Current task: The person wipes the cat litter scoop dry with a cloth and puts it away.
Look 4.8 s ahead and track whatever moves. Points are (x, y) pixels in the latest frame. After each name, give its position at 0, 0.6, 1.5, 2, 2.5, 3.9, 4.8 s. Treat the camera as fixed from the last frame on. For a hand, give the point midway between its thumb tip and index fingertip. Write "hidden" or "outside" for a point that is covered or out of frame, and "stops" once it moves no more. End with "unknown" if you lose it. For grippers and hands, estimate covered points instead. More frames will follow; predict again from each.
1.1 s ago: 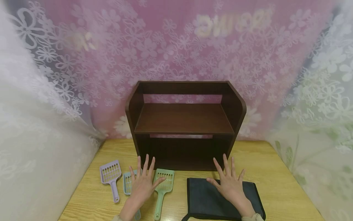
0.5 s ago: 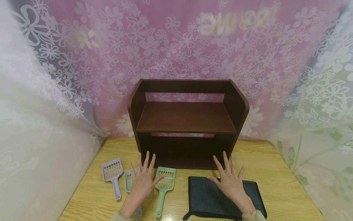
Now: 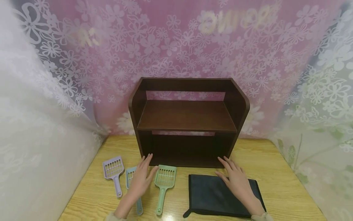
green litter scoop: (164, 183) (164, 183) (164, 183) (166, 182) (167, 177) (174, 166) (183, 169)
dark cloth: (223, 196) (223, 196) (224, 195) (223, 191) (218, 185) (214, 172) (213, 159)
left hand: (159, 160) (159, 182) (166, 187) (164, 182) (166, 179) (171, 171) (182, 172)
right hand: (220, 164) (221, 176) (224, 181) (227, 175) (228, 165) (219, 151) (186, 155)

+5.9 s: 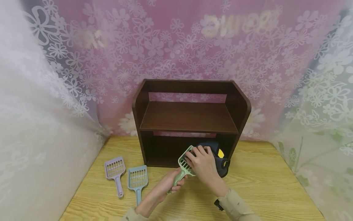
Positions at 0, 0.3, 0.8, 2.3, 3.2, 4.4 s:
green litter scoop: (185, 167) (187, 167) (186, 166) (183, 161) (192, 165) (188, 167)
dark cloth: (214, 157) (220, 162) (217, 163) (213, 176) (204, 178) (211, 177)
left hand: (188, 172) (189, 173) (188, 172) (182, 168) (188, 172) (185, 174)
right hand: (190, 156) (195, 151) (190, 156) (211, 154) (208, 148) (203, 161)

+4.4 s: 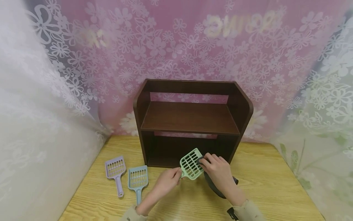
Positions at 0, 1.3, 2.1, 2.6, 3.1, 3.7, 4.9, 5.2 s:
green litter scoop: (189, 168) (195, 172) (201, 186) (194, 179) (192, 173) (187, 163) (188, 160) (190, 164)
dark cloth: (212, 178) (214, 180) (207, 175) (217, 175) (213, 176) (203, 174) (195, 179) (201, 175)
left hand: (186, 175) (188, 175) (190, 185) (186, 177) (184, 175) (185, 169) (188, 169) (188, 173)
right hand: (204, 162) (214, 151) (192, 170) (203, 158) (210, 152) (215, 152) (209, 158) (214, 153)

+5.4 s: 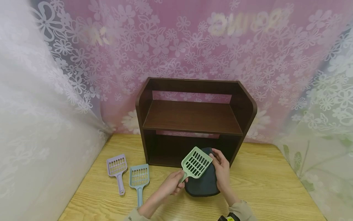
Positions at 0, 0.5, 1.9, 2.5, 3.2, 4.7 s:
green litter scoop: (193, 166) (194, 168) (174, 147) (164, 120) (163, 110) (165, 110)
left hand: (190, 175) (188, 175) (171, 157) (162, 128) (165, 115) (146, 126)

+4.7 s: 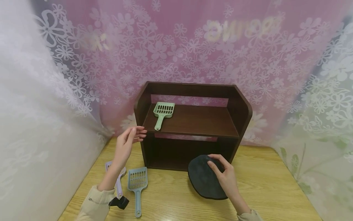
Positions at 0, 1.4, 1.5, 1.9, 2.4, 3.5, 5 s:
blue litter scoop: (138, 185) (138, 185) (138, 185) (138, 183) (138, 183) (168, 175) (186, 169)
dark cloth: (207, 177) (205, 178) (205, 178) (205, 178) (205, 178) (211, 172) (208, 156)
left hand: (145, 128) (135, 191) (135, 192) (141, 190) (142, 188) (167, 181) (188, 173)
right hand: (212, 159) (208, 159) (208, 159) (209, 160) (210, 160) (207, 153) (193, 158)

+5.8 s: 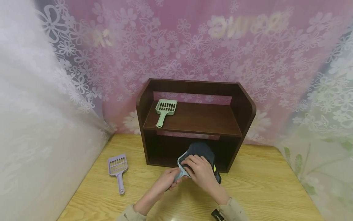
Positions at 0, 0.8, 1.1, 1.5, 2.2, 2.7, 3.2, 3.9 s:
blue litter scoop: (183, 170) (185, 167) (184, 166) (186, 166) (184, 163) (187, 161) (195, 165) (192, 165)
dark cloth: (203, 157) (202, 157) (209, 168) (209, 173) (209, 174) (210, 178) (203, 181) (206, 182)
right hand: (187, 165) (199, 167) (207, 161) (208, 160) (207, 158) (215, 156) stops

